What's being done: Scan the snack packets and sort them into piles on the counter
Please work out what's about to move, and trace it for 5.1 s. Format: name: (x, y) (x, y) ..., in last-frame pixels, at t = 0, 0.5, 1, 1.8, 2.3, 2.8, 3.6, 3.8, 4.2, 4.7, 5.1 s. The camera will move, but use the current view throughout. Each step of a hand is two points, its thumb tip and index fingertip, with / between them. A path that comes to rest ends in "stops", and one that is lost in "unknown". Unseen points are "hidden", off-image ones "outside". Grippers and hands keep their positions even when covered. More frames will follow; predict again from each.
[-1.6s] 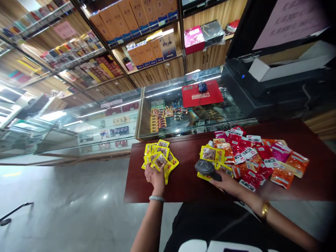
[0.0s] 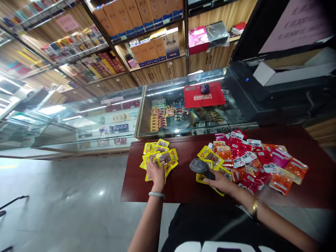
handheld barcode scanner: (201, 167) (221, 168) (208, 168) (217, 169) (221, 170) (207, 169) (221, 171) (224, 172) (207, 171) (214, 176) (220, 178)
yellow snack packet: (202, 177) (208, 171) (192, 167) (185, 170) (185, 170) (185, 170) (185, 170) (185, 170) (185, 170) (181, 171) (178, 171)
yellow snack packet: (211, 157) (211, 157) (211, 157) (211, 155) (199, 155) (173, 156) stops
yellow snack packet: (223, 176) (223, 176) (223, 176) (223, 176) (223, 176) (223, 176) (211, 167) (205, 166) (179, 164) (168, 165) (159, 166)
right hand: (204, 179)/(201, 170) (221, 180)/(219, 174) (211, 180)/(209, 174) (219, 181)/(217, 172) (223, 182)/(221, 175) (211, 181)/(209, 176) unknown

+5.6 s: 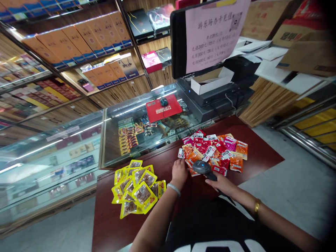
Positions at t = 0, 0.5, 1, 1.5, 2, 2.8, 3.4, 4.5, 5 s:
handheld barcode scanner: (203, 169) (204, 159) (194, 165) (205, 160) (206, 159) (203, 161) (192, 166) (194, 167) (191, 171)
orange snack packet: (190, 162) (187, 160) (173, 166) stops
orange snack packet: hidden (188, 150) (188, 150) (189, 148) (191, 149) (188, 157) (171, 168) (164, 166) (164, 166)
red snack packet: hidden hidden hidden hidden hidden (186, 150) (186, 150) hidden (159, 166)
left hand: (187, 169)/(184, 159) (189, 164)/(187, 164) (172, 170)/(166, 166) (191, 156)/(185, 156) (192, 157)/(186, 150) (187, 164)/(188, 160) (171, 172)/(167, 165) unknown
right hand: (205, 180)/(204, 176) (206, 170)/(205, 166) (198, 175)/(196, 170) (208, 169)/(206, 166) (209, 168)/(207, 164) (206, 172)/(204, 168) (196, 177)/(193, 173) (197, 177)/(195, 172) (195, 181)/(195, 178)

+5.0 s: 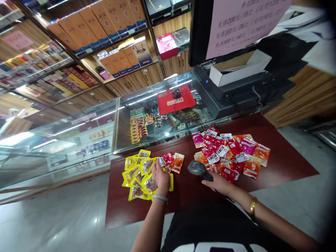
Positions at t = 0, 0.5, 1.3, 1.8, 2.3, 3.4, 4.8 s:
handheld barcode scanner: (198, 169) (214, 167) (202, 164) (211, 164) (196, 160) (202, 157) (207, 159)
orange snack packet: (200, 158) (201, 162) (173, 159) (173, 161) hidden hidden hidden
orange snack packet: hidden hidden (199, 153) (198, 155) (178, 160) (175, 145) (175, 145)
pink snack packet: (198, 139) (198, 139) (198, 139) (198, 139) (198, 139) (184, 148) (167, 154)
left hand: (169, 166)/(164, 160) (200, 168)/(197, 165) (184, 166)/(177, 159) (197, 165)/(194, 161) (182, 168)/(177, 166) (184, 152)/(182, 151) (198, 165)/(195, 166)
right hand: (202, 181)/(202, 177) (216, 179)/(215, 174) (205, 175)/(204, 170) (213, 174)/(213, 171) (199, 171)/(198, 166) (205, 167)/(204, 162) (209, 170)/(207, 164)

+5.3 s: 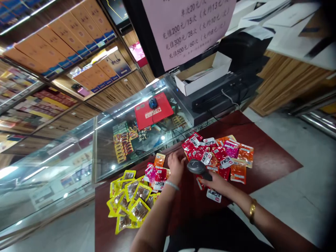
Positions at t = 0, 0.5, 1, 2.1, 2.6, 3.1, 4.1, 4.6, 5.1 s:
handheld barcode scanner: (198, 168) (203, 164) (187, 178) (203, 173) (199, 173) (195, 177) (194, 176) (197, 180) (188, 186)
red snack packet: (189, 148) (188, 148) (169, 163) (158, 170) (158, 170) (158, 170) hidden hidden hidden
red snack packet: hidden hidden (196, 163) (190, 170) (183, 176) (180, 178) (153, 175) stops
orange snack packet: hidden hidden hidden (182, 159) (182, 159) (182, 159) (182, 159) (184, 172) (173, 180)
left hand: (183, 159)/(177, 152) (186, 151)/(185, 151) (162, 169)/(163, 168) (186, 168)/(184, 172) (181, 172)/(179, 172) (175, 178)/(176, 180) (171, 183)/(168, 179) (185, 182)/(180, 177) (176, 188)/(171, 182)
right hand: (200, 180)/(199, 174) (204, 176)/(203, 169) (192, 190)/(189, 180) (205, 186)/(204, 176) (201, 187)/(200, 178) (198, 191)/(197, 182) (196, 190)/(195, 180) (199, 195)/(198, 186) (194, 203)/(191, 193)

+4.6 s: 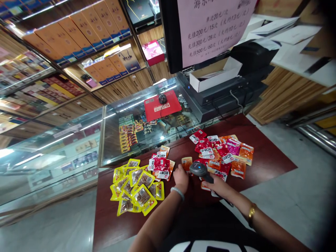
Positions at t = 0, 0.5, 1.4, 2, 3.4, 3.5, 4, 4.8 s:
handheld barcode scanner: (200, 170) (192, 174) (217, 168) (205, 171) (201, 172) (200, 173) (219, 166) (226, 169)
orange snack packet: (187, 165) (176, 170) (167, 185) stops
orange snack packet: hidden (208, 173) (203, 174) (169, 172) (181, 181) stops
red snack packet: hidden hidden (200, 168) (200, 168) (188, 166) (188, 166) (175, 165) (175, 165)
left hand: (187, 173)/(183, 169) (179, 177)/(174, 172) (201, 179)/(202, 178) (172, 178)/(168, 176) (188, 167)/(184, 164) (187, 168)/(184, 164) (202, 175)/(202, 174) (219, 189)/(216, 177)
right hand: (202, 182)/(201, 175) (197, 188)/(194, 181) (220, 180)/(217, 173) (211, 183)/(206, 175) (207, 184)/(201, 173) (206, 185)/(200, 174) (223, 178)/(220, 171) (229, 181)/(226, 175)

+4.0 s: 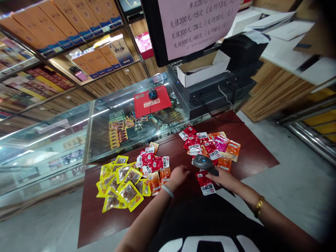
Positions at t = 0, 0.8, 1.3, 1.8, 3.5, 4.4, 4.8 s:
handheld barcode scanner: (204, 163) (210, 167) (192, 167) (193, 164) (199, 159) (195, 154) (195, 159)
red snack packet: (206, 183) (208, 185) (179, 163) (167, 162) (161, 167) (161, 167) hidden
red snack packet: (187, 133) (187, 133) (187, 133) (187, 133) (186, 147) (182, 152) (167, 161)
left hand: (188, 172)/(188, 171) (204, 185)/(202, 174) (181, 165)/(177, 161) (171, 159)/(168, 155) (188, 153)/(180, 152) (183, 160)/(179, 158) (163, 165)/(157, 159)
right hand: (206, 175)/(204, 168) (212, 178)/(210, 172) (196, 178)/(193, 170) (196, 175)/(194, 169) (201, 169)/(200, 163) (196, 165)/(194, 159) (198, 169)/(196, 163)

